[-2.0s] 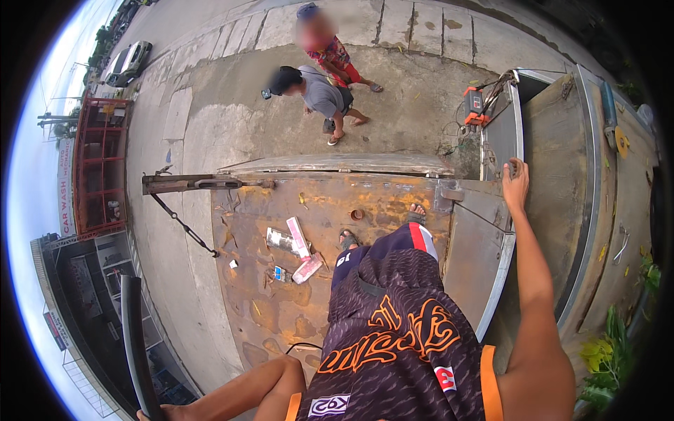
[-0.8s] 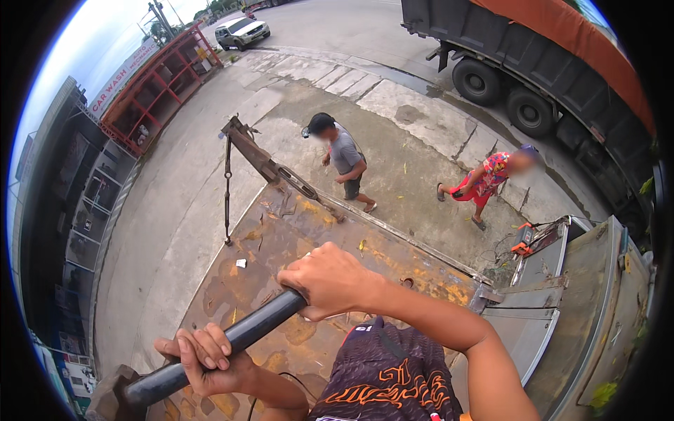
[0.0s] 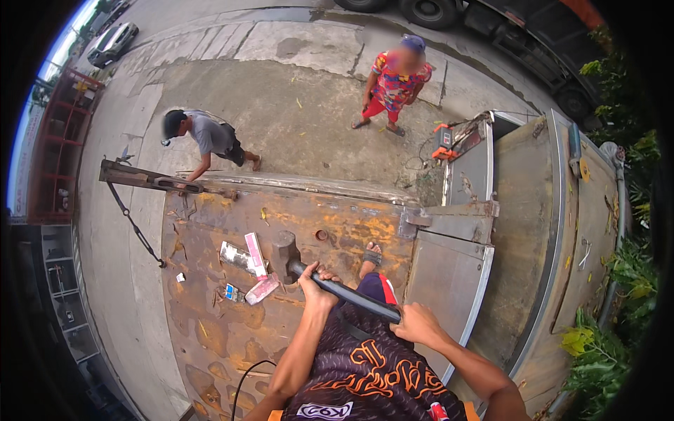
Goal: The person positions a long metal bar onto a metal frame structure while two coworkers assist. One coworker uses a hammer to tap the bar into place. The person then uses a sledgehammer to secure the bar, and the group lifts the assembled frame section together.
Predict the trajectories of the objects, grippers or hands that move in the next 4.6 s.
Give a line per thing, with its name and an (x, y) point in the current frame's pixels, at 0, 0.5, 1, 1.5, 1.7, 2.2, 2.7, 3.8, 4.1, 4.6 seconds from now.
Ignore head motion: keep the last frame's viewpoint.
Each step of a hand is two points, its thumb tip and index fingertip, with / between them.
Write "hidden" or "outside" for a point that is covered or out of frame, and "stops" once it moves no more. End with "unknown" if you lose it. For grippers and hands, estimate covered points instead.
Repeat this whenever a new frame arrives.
sledgehammer with dark handle: (324, 283) (369, 281) (371, 262) (269, 233) (232, 225) (211, 227) (218, 244) (216, 235) stops
orange mug: (321, 235) (321, 235) (321, 235) (321, 235) (321, 235) (321, 235) (321, 235) (227, 224) (204, 243) (195, 240)
left hand: (314, 262)/(315, 272) (367, 262)/(372, 270) (267, 271)/(271, 271) (231, 304)/(236, 304) (228, 294)/(233, 294) (184, 281)/(190, 284) (201, 253)/(212, 258) (246, 260)/(251, 265) (237, 261)/(242, 263) (215, 263)/(219, 266)
right hand: (391, 328)/(398, 319) (376, 310)/(379, 313) (364, 277)/(368, 274) (272, 248)/(273, 248) (233, 239)/(234, 240) (211, 237)/(213, 237) (205, 256)/(211, 259) (221, 227)/(215, 214) (208, 242)/(197, 242) (217, 240)/(210, 226)

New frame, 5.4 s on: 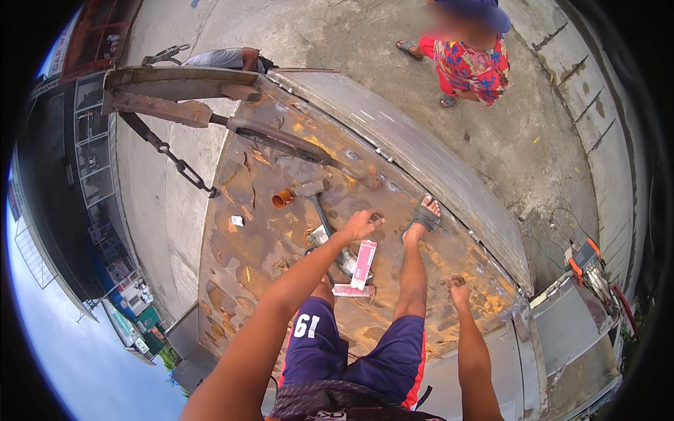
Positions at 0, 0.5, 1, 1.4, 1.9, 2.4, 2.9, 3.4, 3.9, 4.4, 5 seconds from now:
left hand: (381, 220)/(376, 214) (359, 208)/(355, 207) (389, 249)/(384, 247) (303, 145)/(281, 168) (336, 154)/(316, 165) (365, 165)/(344, 176) (314, 141)/(291, 153) (310, 140)/(287, 151) (312, 137)/(291, 148) (316, 130)/(291, 145) (314, 131)/(288, 146)
right hand: (448, 279)/(449, 279) (461, 261)/(462, 262) (472, 233)/(475, 232) (469, 172)/(472, 168) (408, 93)/(404, 88) (282, 160)/(270, 157) (287, 169)/(283, 148) (285, 170)/(279, 150) (285, 165)/(279, 145) (348, 96)/(336, 90) (393, 137)/(391, 134)

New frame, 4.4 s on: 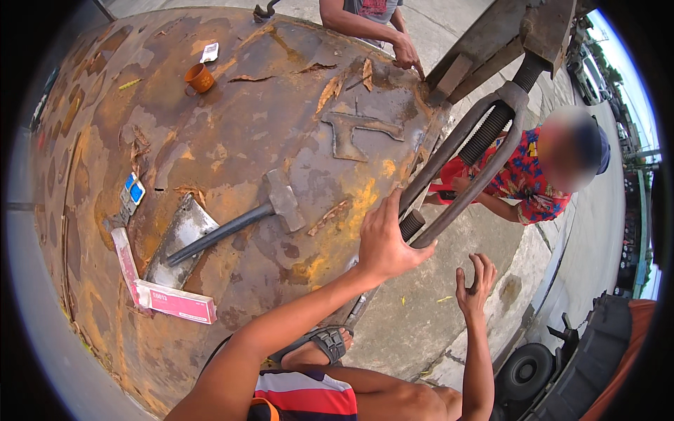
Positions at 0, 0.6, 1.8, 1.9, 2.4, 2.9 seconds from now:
right hand: (458, 271)/(470, 256) (381, 308)/(383, 303) (374, 302)/(379, 296) (372, 301)/(377, 293) (379, 299)/(383, 285) (368, 303)/(372, 294)

